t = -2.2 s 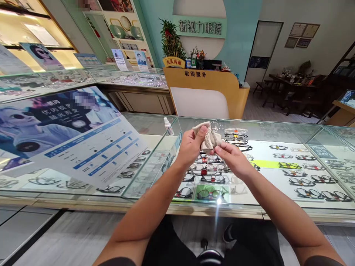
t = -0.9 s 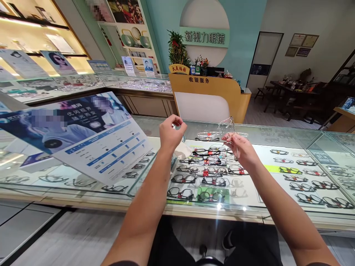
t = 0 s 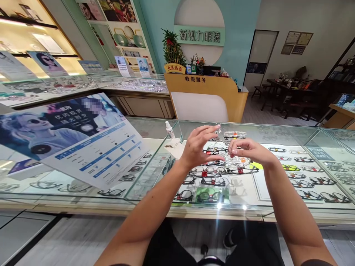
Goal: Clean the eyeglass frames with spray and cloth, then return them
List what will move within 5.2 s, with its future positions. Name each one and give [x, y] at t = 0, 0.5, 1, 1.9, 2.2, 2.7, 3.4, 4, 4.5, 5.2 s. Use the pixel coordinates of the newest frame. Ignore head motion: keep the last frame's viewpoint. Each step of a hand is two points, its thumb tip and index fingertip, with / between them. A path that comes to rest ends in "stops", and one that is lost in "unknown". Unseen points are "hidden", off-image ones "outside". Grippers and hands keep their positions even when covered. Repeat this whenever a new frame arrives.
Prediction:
clear-framed eyeglasses: [224, 143] [224, 144] [224, 141] [228, 77] [227, 81] [228, 83] [226, 81] [226, 84] stops
left hand: [225, 160]/[219, 137] [224, 159]/[219, 138] [222, 154]/[211, 133] [220, 102]/[178, 43] [218, 104]/[190, 57] [219, 102]/[192, 64] [215, 99]/[191, 62] [217, 100]/[194, 66] [224, 108]/[196, 73] [223, 104]/[197, 69]
right hand: [230, 152]/[234, 159] [231, 153]/[234, 159] [239, 139]/[234, 138] [240, 100]/[269, 53] [236, 102]/[258, 66] [237, 101]/[260, 64] [239, 97]/[256, 65] [239, 99]/[256, 64] [239, 103]/[255, 70] [237, 102]/[253, 77]

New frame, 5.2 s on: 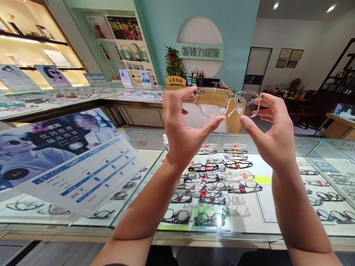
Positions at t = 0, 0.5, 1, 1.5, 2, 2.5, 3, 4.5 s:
clear-framed eyeglasses: [229, 103] [227, 100] [230, 102] [230, 103] [233, 106] [235, 106] [234, 107] [223, 128]
left hand: [223, 120]/[196, 87] [221, 120]/[191, 79] [215, 127]/[191, 81] [219, 126]/[188, 82] [224, 128]/[191, 83] [227, 134]/[194, 87] [225, 134]/[199, 85] [215, 110]/[233, 122]
right hand: [238, 119]/[254, 93] [240, 117]/[257, 89] [275, 107]/[270, 94] [271, 101]/[269, 98] [277, 97]/[270, 97] [278, 98]/[270, 96] [273, 98]/[266, 100] [222, 132]/[218, 110]

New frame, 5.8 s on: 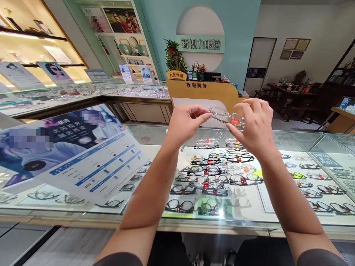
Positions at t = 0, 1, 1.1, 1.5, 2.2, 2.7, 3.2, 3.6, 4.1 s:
clear-framed eyeglasses: [226, 118] [240, 127] [240, 132] [235, 145] stops
black-framed eyeglasses: [207, 146] [207, 146] [207, 146] [207, 146] [206, 142] [234, 138] [223, 148] [221, 146] [222, 149]
left hand: [214, 115]/[209, 115] [197, 155]/[192, 154] [196, 156]/[192, 155] [195, 150]/[192, 151] [195, 142]/[192, 144] [220, 144]/[219, 146] [221, 149]/[219, 147] [221, 146]/[215, 148] [223, 150]/[217, 152]
right hand: [232, 120]/[233, 110] [231, 124]/[229, 119] [234, 132]/[230, 126] [237, 139]/[239, 139] [243, 133]/[248, 149] [227, 139]/[231, 143] [220, 153]/[227, 156] [230, 142]/[232, 148] [230, 141]/[241, 137]

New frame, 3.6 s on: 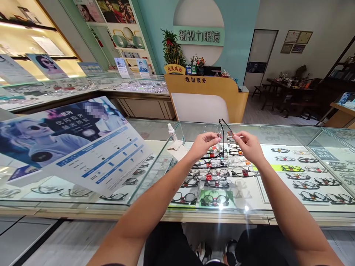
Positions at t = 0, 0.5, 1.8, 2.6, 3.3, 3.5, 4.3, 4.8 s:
black-framed eyeglasses: [223, 139] [225, 142] [224, 136] [229, 136] [229, 136] [228, 136] [235, 134] [236, 133]
left hand: [223, 139]/[218, 141] [226, 143]/[219, 145] [224, 140]/[219, 141] [219, 145]/[221, 145] [217, 146]/[218, 148] [216, 146]/[216, 148] [170, 114]/[167, 122] unknown
right hand: [232, 135]/[234, 141] [232, 134]/[243, 131] [217, 149]/[218, 142] [220, 143]/[218, 144] [221, 144]/[217, 145] [221, 145]/[217, 144] [227, 138]/[221, 137] [228, 137]/[222, 136]

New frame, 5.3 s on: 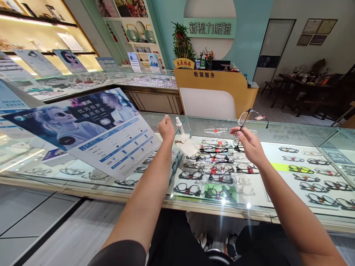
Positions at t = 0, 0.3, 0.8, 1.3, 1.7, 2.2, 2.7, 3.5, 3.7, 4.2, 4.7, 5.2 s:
black-framed eyeglasses: [243, 128] [244, 127] [240, 128] [230, 136] [231, 135] [241, 129] stops
beige cleaning cloth: [187, 146] [187, 146] [187, 146] [187, 146] [187, 146] [187, 146] [187, 146] [187, 146] [187, 147] [185, 144] [209, 144] [233, 145]
small white spray bottle: [180, 126] [179, 124] [202, 124] [214, 130] [214, 131] [212, 127] [175, 121] [181, 124] stops
left hand: [167, 115]/[170, 122] [186, 124]/[178, 120] [198, 108]/[203, 125] [218, 122]/[217, 133] [219, 122]/[216, 134] [211, 119]/[211, 129] [182, 124]/[180, 124] [187, 133]/[182, 131] [189, 142]/[182, 137] [186, 127]/[180, 129] unknown
right hand: [236, 130]/[230, 131] [239, 128]/[231, 130] [237, 131]/[227, 134] [227, 138]/[218, 144] [229, 136]/[219, 142] [239, 129]/[229, 133] [237, 130]/[229, 134] [237, 131]/[228, 135] [236, 131]/[227, 135] [235, 131]/[226, 135] [236, 130]/[226, 130] [236, 129]/[227, 127]

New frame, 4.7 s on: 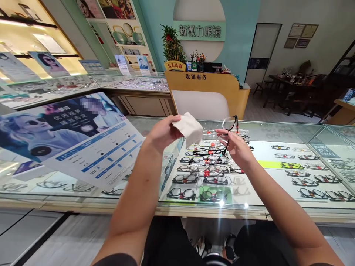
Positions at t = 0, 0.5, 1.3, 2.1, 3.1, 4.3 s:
black-framed eyeglasses: [230, 132] [232, 132] [228, 131] [227, 132] [227, 132] [220, 139]
beige cleaning cloth: [193, 147] [223, 145] [221, 153] [220, 147] [219, 146] [211, 142]
right hand: [226, 130]/[217, 132] [227, 130]/[218, 128] [224, 134]/[214, 139] [224, 135]/[211, 133] [225, 134]/[218, 138] [219, 143]/[218, 153]

